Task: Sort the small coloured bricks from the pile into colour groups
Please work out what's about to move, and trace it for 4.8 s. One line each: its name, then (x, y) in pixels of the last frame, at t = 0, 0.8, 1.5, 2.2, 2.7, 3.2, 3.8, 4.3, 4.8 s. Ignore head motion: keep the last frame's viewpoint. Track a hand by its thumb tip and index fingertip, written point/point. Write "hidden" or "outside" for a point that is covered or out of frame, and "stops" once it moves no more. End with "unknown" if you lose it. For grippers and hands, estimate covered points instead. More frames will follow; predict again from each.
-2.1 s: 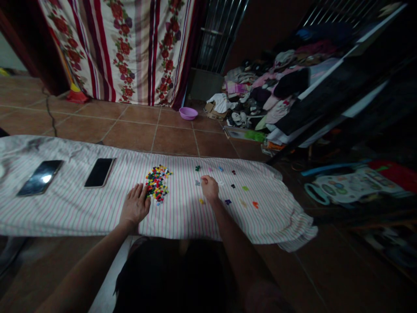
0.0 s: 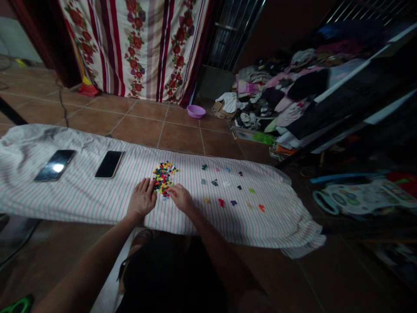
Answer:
small grey brick: (168, 190) (176, 189) (203, 177) stops
right hand: (171, 193)/(167, 192) (179, 194)/(175, 191) (205, 181)/(201, 177) (206, 179)/(201, 177) (208, 180)/(201, 178) (209, 181)/(203, 179) (181, 187)/(177, 186) (168, 198)/(165, 196) (169, 200)/(166, 200)

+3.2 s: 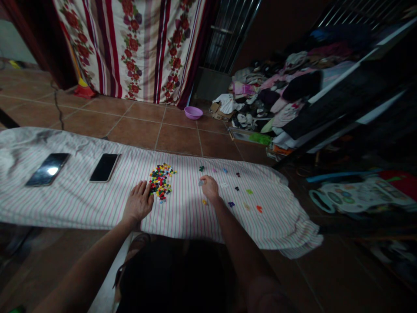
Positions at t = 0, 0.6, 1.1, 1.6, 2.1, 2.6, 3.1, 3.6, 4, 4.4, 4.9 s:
small grey brick: hidden hidden hidden (163, 201) (166, 198) (182, 189) (203, 185) stops
right hand: (207, 182)/(200, 180) (178, 190)/(174, 188) (165, 201)/(162, 199) (166, 202)/(163, 203) (168, 199)/(164, 199) (183, 191)/(180, 189) (204, 189)/(202, 187) (204, 188)/(202, 187) (192, 188)/(189, 187) (166, 198)/(163, 198) (169, 199)/(167, 197)

